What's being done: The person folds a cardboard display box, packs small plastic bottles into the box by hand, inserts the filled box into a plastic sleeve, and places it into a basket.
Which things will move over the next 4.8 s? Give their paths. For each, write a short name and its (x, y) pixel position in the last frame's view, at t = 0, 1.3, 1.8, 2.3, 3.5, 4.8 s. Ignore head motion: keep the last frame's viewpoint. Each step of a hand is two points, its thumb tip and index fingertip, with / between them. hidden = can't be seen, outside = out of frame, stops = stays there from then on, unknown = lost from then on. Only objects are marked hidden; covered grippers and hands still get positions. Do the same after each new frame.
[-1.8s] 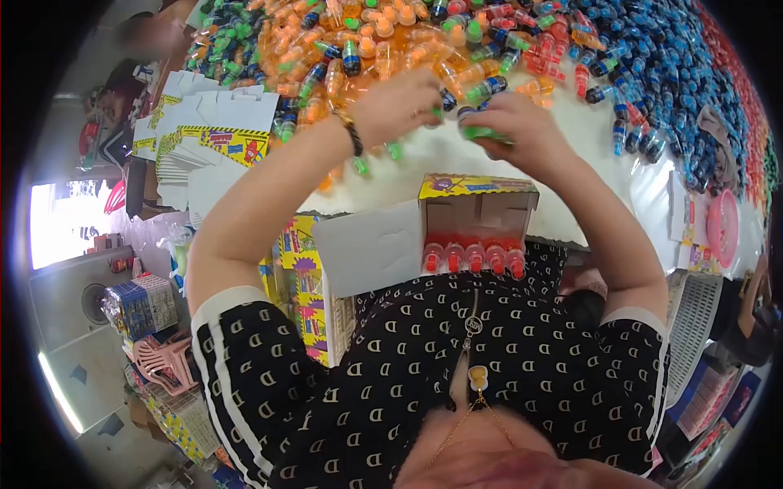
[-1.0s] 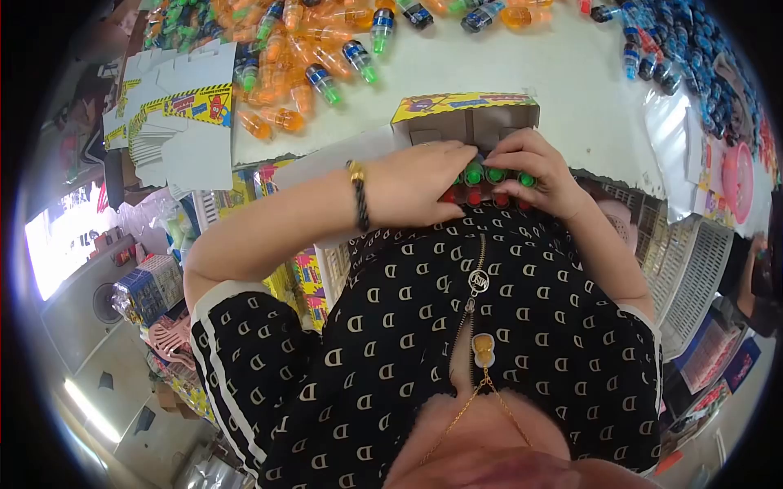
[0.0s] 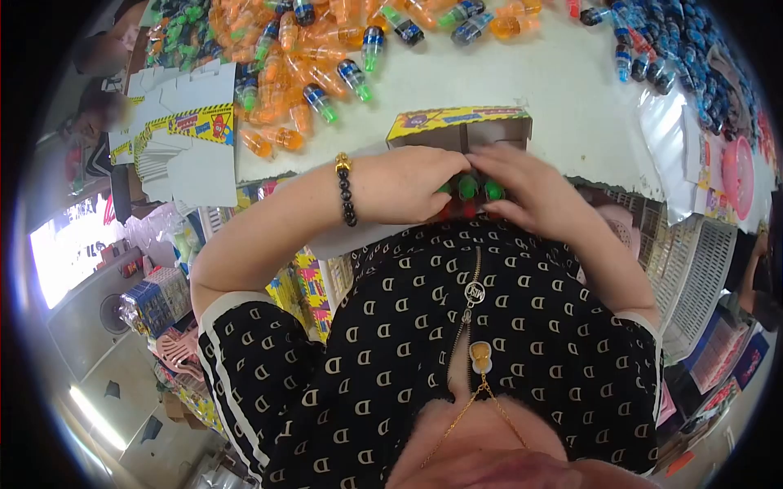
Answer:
bunch of green-capped bottles: (481, 188) (504, 182) stops
bunch of blue- and orange-capped bottles: hidden (469, 21) (469, 21) (482, 23) (501, 66) (449, 166)
bunch of blue-capped bottles: hidden (604, 48) (604, 48) (597, 51) (569, 71) (498, 166)
left hand: (445, 197)/(461, 181) (439, 2)/outside (422, 5)/outside (493, 19)/(479, 6) (533, 71)/(518, 57) (448, 188)/(462, 146)
right hand: (489, 206)/(473, 169) (588, 28)/(606, 17) (641, 68)/(645, 53) (598, 43)/(600, 34) (586, 90)/(565, 71) (496, 175)/(471, 154)

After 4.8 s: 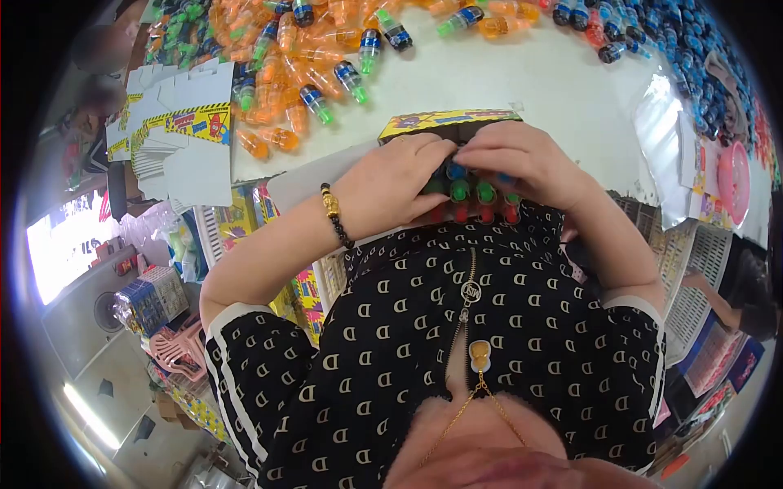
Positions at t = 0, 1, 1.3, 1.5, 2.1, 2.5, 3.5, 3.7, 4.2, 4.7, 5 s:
bunch of blue- and orange-capped bottles: (443, 169) (425, 154) stops
bunch of blue-capped bottles: (492, 169) (495, 150) stops
bunch of orange bottles: hidden hidden hidden hidden hidden outside (392, 65) (404, 98) (412, 118) stops
bunch of orange bottles: hidden hidden hidden outside (491, 25) outside (485, 47) (512, 59) (468, 114) stops
left hand: (442, 191)/(456, 149) (430, 100)/(429, 88) (424, 2)/outside (435, 4)/outside outside outside (396, 18)/(396, 29) (424, 66)/(421, 62) (423, 118)/(416, 93) (415, 123)/(393, 117) (364, 108)/(358, 87)
right hand: (490, 178)/(465, 156) (514, 151)/(497, 122) (517, 9)/outside (522, 6)/outside (487, 6)/(502, 1) outside (461, 26)/(467, 26) (494, 48)/(493, 35) (467, 112)/(454, 101) (454, 119)/(443, 100) (462, 103)/(445, 85)

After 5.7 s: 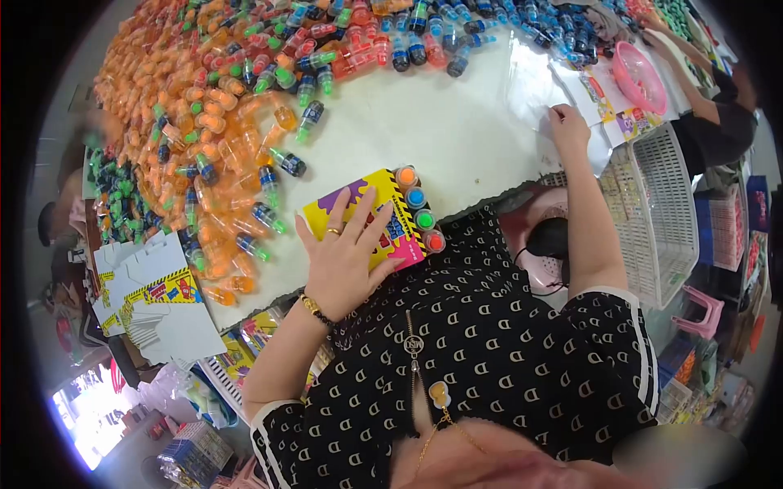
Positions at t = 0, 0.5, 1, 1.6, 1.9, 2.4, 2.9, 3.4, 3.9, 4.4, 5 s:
yellow cardboard display box: (371, 224) (363, 233) (363, 233) (363, 233) (363, 233) (363, 233) (371, 226) (381, 233) (384, 247) (375, 239) (373, 238)
clear plastic sleeve: (538, 92) (351, 93) (308, 141) (278, 168) (255, 162) (269, 149) (348, 158) (361, 151) (361, 160) (355, 159) (350, 157)
left hand: (390, 258)/(384, 207) (365, 156)/(313, 112) (227, 186)/(211, 158) (248, 185)/(236, 165) (179, 191)/(161, 179) (172, 277)/(166, 271) (302, 214)/(304, 211) (317, 216)/(313, 212) (328, 240)/(326, 239) (310, 225)/(305, 222) (372, 256)/(370, 217)
right hand: (551, 109)/(557, 113) (366, 127)/(367, 114) (365, 106)/(357, 88) (291, 192)/(268, 163) (291, 128)/(291, 115) (389, 41)/(339, 44) (420, 171)/(408, 156) (417, 166)/(416, 157) (431, 179)/(422, 160) (405, 269)/(379, 241) (425, 223)/(403, 205)

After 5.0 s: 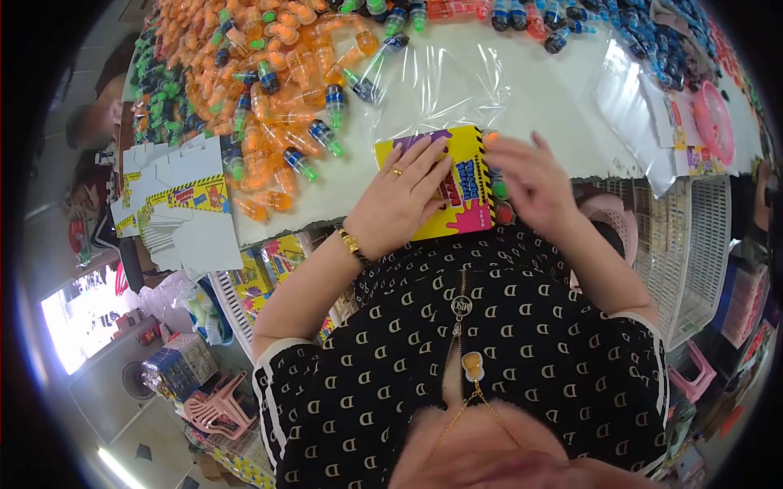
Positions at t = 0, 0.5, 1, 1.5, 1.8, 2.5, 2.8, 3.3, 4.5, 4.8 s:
yellow cardboard display box: (440, 183) (442, 183) (443, 185) (444, 191) (444, 184) (445, 183) (445, 187) (443, 179) (437, 161) (437, 162)
clear plastic sleeve: (440, 93) (443, 90) (442, 92) (448, 93) (445, 86) (437, 89) (421, 97) (419, 92) (412, 82) (411, 83)
left hand: (436, 201)/(446, 160) (436, 204)/(448, 162) (435, 205)/(448, 169) (427, 198)/(432, 176) (379, 175)/(368, 155) (388, 178)/(387, 164) (390, 203)/(391, 190) (456, 229)/(466, 179) (447, 219)/(453, 180) (446, 218)/(453, 181)
right hand: (499, 183)/(484, 158) (503, 137)/(500, 126) (511, 144)/(511, 137) (520, 172)/(517, 167) (514, 160)/(517, 148) (508, 160)/(506, 149) (507, 161)/(504, 149) (500, 154)/(496, 140) (490, 134)/(487, 122) (490, 129)/(489, 120)

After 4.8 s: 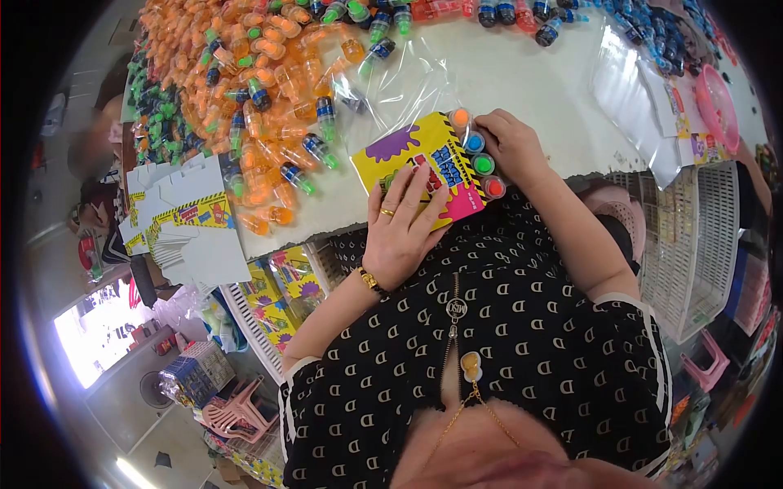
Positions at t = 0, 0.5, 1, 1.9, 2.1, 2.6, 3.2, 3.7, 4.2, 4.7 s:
yellow cardboard display box: (428, 171) (428, 173) (431, 179) (444, 204) (437, 200) (422, 172) (414, 105) (406, 95) (415, 104) (258, 290)
clear plastic sleeve: (399, 90) (411, 92) (419, 109) (436, 161) (428, 161) (412, 144) (414, 100) (407, 97) (416, 106) (260, 289)
left hand: (441, 227)/(444, 190) (442, 226)/(444, 188) (379, 204)/(366, 176) (390, 249)/(389, 241) (390, 255)/(392, 242) (432, 223)/(420, 180) (387, 149)/(358, 133) (367, 191)/(367, 173) (365, 115)/(356, 101) (254, 326)/(257, 300)
right hand: (482, 132)/(480, 123) (497, 145)/(494, 140) (502, 167)/(500, 158) (515, 220)/(512, 213) (512, 209)/(510, 202) (505, 167)/(504, 164) (492, 136)/(496, 124) (514, 156)/(503, 121) (484, 101)/(475, 78) (411, 125)/(394, 101)

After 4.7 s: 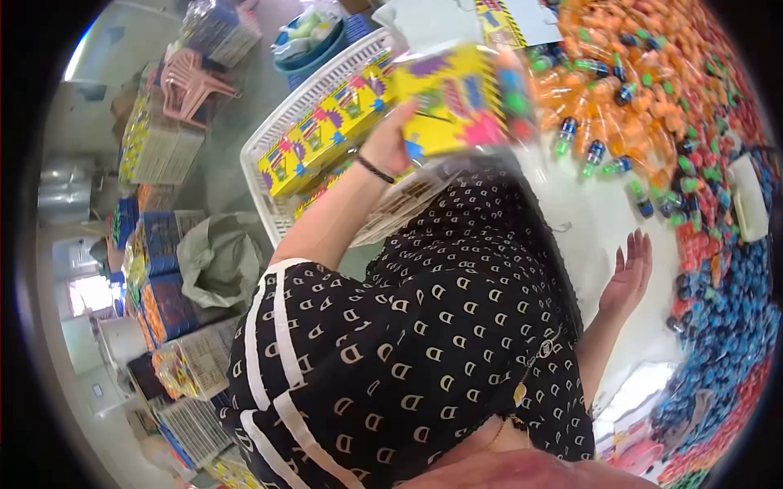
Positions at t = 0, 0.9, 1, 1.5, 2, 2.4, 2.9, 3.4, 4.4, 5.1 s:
yellow cardboard display box: (459, 101) (362, 159) (369, 156) (390, 152) (390, 152) (390, 152) hidden hidden hidden hidden
yellow cardboard display box: hidden hidden hidden (484, 11) outside (674, 191) (623, 316) (616, 287) (621, 294) (596, 269)
clear plastic sleeve: (459, 104) (358, 160) (367, 156) (390, 152) (390, 152) (390, 152) hidden hidden hidden hidden
left hand: (415, 100)/(434, 96) (352, 159)/(360, 163) (362, 160)/(368, 165) (440, 45)/(435, 36) outside (634, 229)/(635, 206) (622, 274)/(639, 252) (605, 249)/(616, 215) (616, 311)/(656, 283) (596, 220)/(609, 215)
right hand: (640, 258)/(647, 237) (605, 250)/(608, 237) (603, 251)/(606, 237) (601, 249)/(603, 239) (598, 252)/(604, 239) (648, 251)/(669, 245) (589, 304)/(593, 297) (628, 306)/(653, 288) (606, 316)/(643, 293) (569, 266)/(576, 244)

